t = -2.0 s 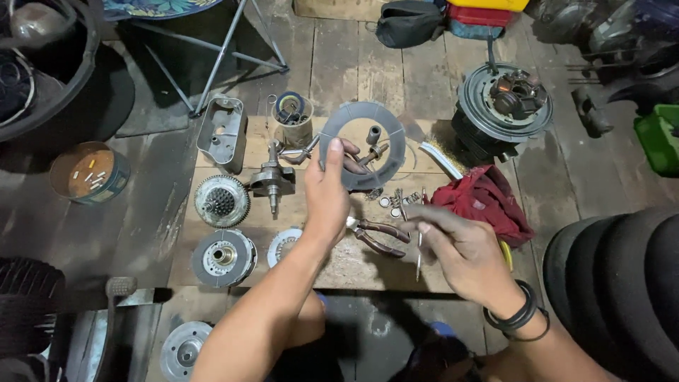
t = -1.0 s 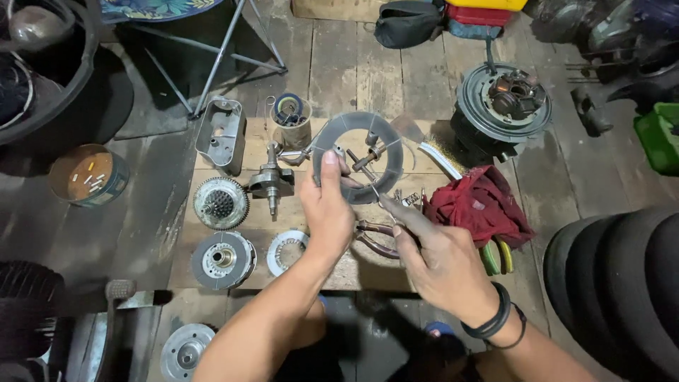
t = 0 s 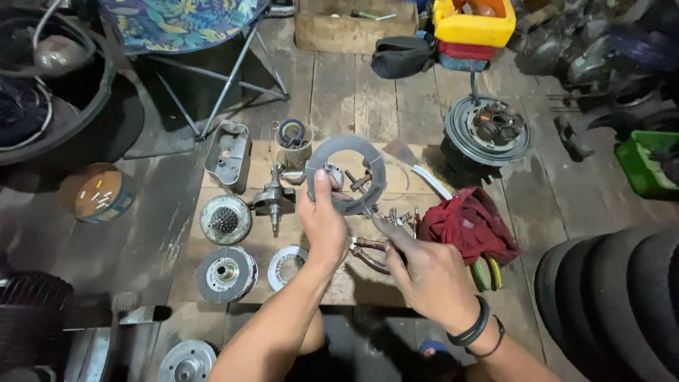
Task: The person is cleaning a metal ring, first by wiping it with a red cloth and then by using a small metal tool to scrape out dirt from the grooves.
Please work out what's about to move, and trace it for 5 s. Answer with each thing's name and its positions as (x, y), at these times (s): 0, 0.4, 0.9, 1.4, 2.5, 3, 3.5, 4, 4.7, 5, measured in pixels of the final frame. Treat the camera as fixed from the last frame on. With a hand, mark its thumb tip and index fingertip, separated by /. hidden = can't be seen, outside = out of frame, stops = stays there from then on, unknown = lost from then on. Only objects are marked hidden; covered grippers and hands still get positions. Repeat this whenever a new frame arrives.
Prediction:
dark grooved metal ring (clutch plate): (346, 175) (349, 180) (336, 174) (356, 182) (343, 196) (350, 199) (358, 208) (363, 210) (365, 219) (373, 228)
thin metal scraping tool: (386, 232) (383, 228) (410, 233) (488, 231) (431, 247) (440, 245) (474, 229) (463, 225) (484, 225) (490, 218)
left hand: (317, 175)/(338, 186) (320, 178)/(337, 194) (308, 171)/(326, 187) (330, 170)/(347, 187) (313, 189)/(332, 204) (324, 191)/(340, 206) (334, 198)/(348, 217) (339, 199)/(355, 219) (343, 205)/(354, 223) (357, 211)/(359, 232)
right hand: (392, 251)/(377, 219) (388, 242)/(372, 210) (409, 238)/(390, 214) (478, 222)/(454, 212) (431, 240)/(415, 237) (441, 238)/(425, 235) (472, 219)/(452, 221) (463, 216)/(446, 217) (482, 213)/(463, 217) (494, 207)/(469, 221)

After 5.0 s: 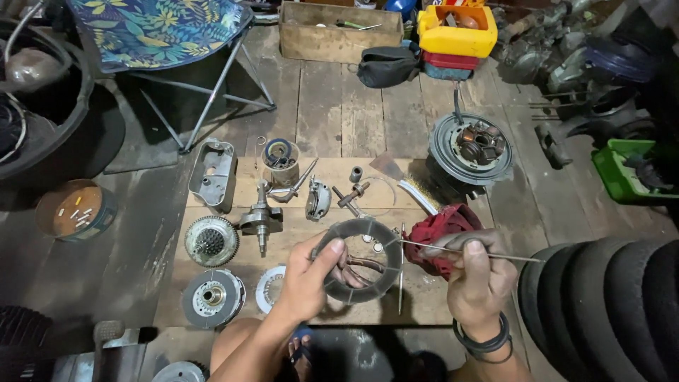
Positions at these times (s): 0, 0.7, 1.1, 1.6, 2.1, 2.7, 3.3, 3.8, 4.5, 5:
dark grooved metal ring (clutch plate): (358, 261) (357, 261) (365, 272) (370, 273) (368, 273) (369, 291) (370, 297) (370, 295) (365, 291) (359, 270)
thin metal scraping tool: (471, 251) (454, 256) (465, 251) (465, 252) (454, 254) (444, 261) (435, 274) (433, 271) (429, 274) (425, 273)
left hand: (341, 244)/(344, 264) (345, 248)/(347, 267) (355, 255)/(363, 271) (365, 261)/(367, 277) (362, 260)/(364, 276) (359, 267)/(368, 283) (358, 272)/(364, 294) (360, 270)/(362, 292) (329, 228)/(363, 277) (345, 241)/(350, 237)
right hand: (475, 241)/(451, 252) (452, 243)/(436, 252) (466, 240)/(449, 246) (462, 240)/(444, 244) (453, 242)/(438, 250) (449, 246)/(431, 255) (427, 253)/(411, 262) (428, 252)/(410, 259) (393, 254)/(397, 232) (419, 242)/(410, 227)

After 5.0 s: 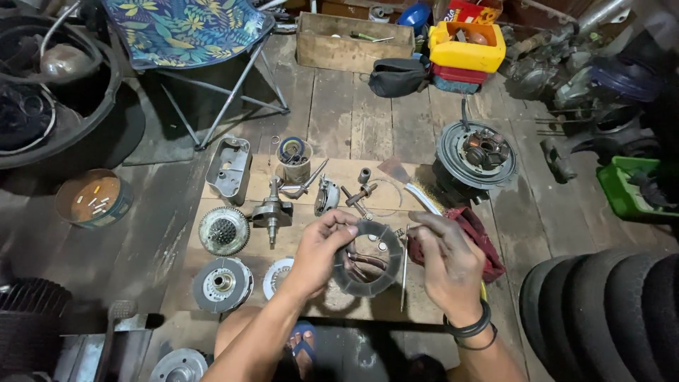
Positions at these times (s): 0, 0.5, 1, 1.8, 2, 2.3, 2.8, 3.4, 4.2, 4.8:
dark grooved metal ring (clutch plate): (367, 258) (367, 272) (367, 274) (324, 230) (325, 235) (330, 244) (383, 247) (408, 238) (438, 257) (456, 262)
thin metal scraping tool: (433, 240) (411, 247) (408, 248) (389, 243) (379, 244) (395, 250) stops
red cloth: (469, 239) (469, 239) (469, 239) (469, 239) (469, 239) (448, 257) (467, 256) (631, 250) (652, 276) (609, 283)
left hand: (355, 231)/(360, 227) (361, 238)/(365, 237) (362, 240)/(366, 239) (314, 209)/(315, 204) (318, 216)/(320, 209) (323, 224)/(324, 215) (377, 222)/(378, 215) (407, 218)/(409, 213) (430, 226)/(435, 223) (448, 231)/(452, 227)
right hand: (425, 230)/(418, 217) (411, 246)/(394, 244) (404, 246)/(392, 249) (375, 247)/(396, 254) (371, 249)/(378, 249) (454, 217)/(457, 218) (457, 253)/(458, 246) outside (672, 250)/(672, 221) (479, 262)/(485, 229)

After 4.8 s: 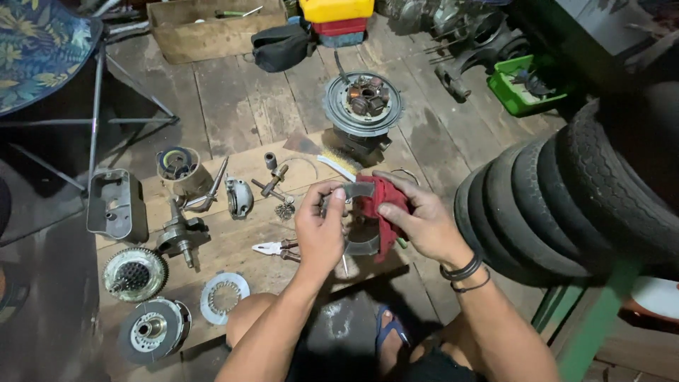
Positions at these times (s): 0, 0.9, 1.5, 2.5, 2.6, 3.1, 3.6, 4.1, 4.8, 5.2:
dark grooved metal ring (clutch plate): (355, 219) (350, 223) (374, 235) (359, 242) (359, 242) (324, 253) (306, 232) (301, 243) stops
red cloth: (386, 212) (397, 213) (406, 197) (368, 205) (368, 204) (396, 198) (415, 196) (406, 199) stops
left hand: (338, 192)/(342, 186) (330, 192)/(334, 187) (393, 239)/(389, 192) (370, 228)/(365, 224) (370, 226)/(369, 224) (349, 237)/(341, 220) (317, 207)/(310, 204) (300, 220)/(297, 221) (291, 233)/(286, 227) (289, 232)/(284, 232)
right hand: (375, 210)/(372, 177) (414, 178)/(409, 190) (416, 176)/(418, 153) (387, 214)/(381, 198) (390, 211)/(386, 189) (456, 172)/(456, 161) (494, 165)/(494, 159) (463, 162)/(473, 146) (468, 159)/(477, 160) (458, 166)/(470, 154)

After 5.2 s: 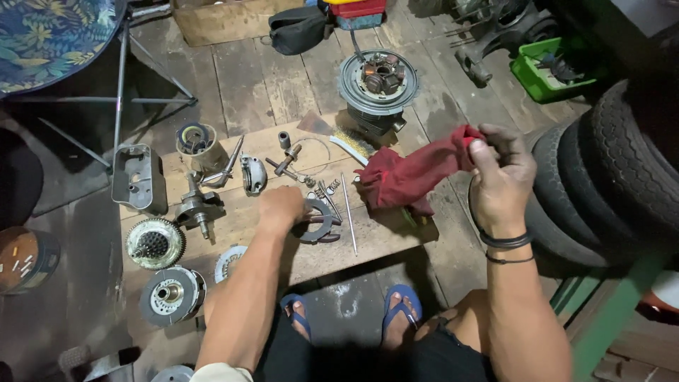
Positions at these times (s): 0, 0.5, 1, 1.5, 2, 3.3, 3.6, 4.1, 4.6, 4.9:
red cloth: (414, 173) (392, 180) (437, 157) (446, 170) (453, 174) (466, 175) (454, 181) (461, 181) (456, 182) (458, 177)
left hand: (300, 209)/(296, 209) (369, 163)/(372, 159) (395, 181)/(390, 175) (442, 152)/(438, 148) (433, 147)/(432, 142) (470, 159)/(454, 162) (447, 151)/(447, 144) (471, 174)/(458, 156) (449, 151)/(446, 153) (451, 159)/(444, 157)
right hand: (470, 139)/(482, 126) (415, 153)/(421, 146) (491, 127)/(504, 102) (451, 165)/(454, 156) (481, 149)/(477, 154) (495, 154)/(487, 146) (452, 170)/(460, 168) (481, 159)/(474, 151) (463, 164)/(465, 157) (475, 159)/(472, 150)

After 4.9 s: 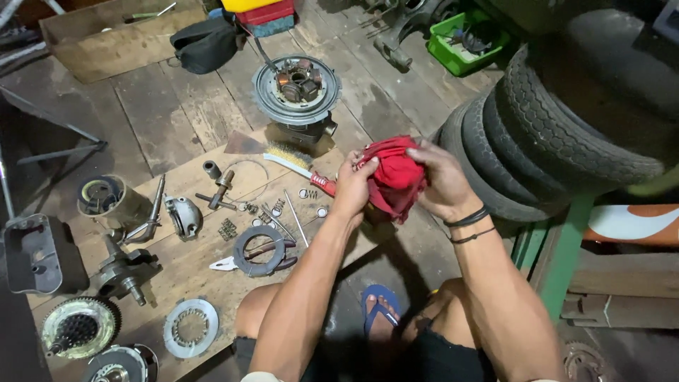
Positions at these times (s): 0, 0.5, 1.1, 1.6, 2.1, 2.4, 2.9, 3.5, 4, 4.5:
red cloth: (395, 175) (411, 176) (413, 167) (348, 166) (315, 193) (332, 197) (335, 198) (325, 198) (304, 195) (286, 203)
left hand: (383, 159)/(376, 158) (396, 164)/(372, 146) (354, 147)/(351, 141) (271, 139)/(274, 145) (297, 164)/(289, 155) (312, 176)/(319, 168) (318, 187)/(317, 174) (300, 183)/(259, 134) (281, 164)/(291, 167) (234, 156)/(250, 162)
right hand: (406, 154)/(401, 144) (416, 156)/(420, 118) (438, 145)/(442, 123) (384, 148)/(379, 129) (321, 172)/(323, 162) (337, 163)/(337, 159) (345, 158)/(338, 144) (351, 160)/(352, 156) (307, 198)/(304, 170) (295, 218)/(310, 221)

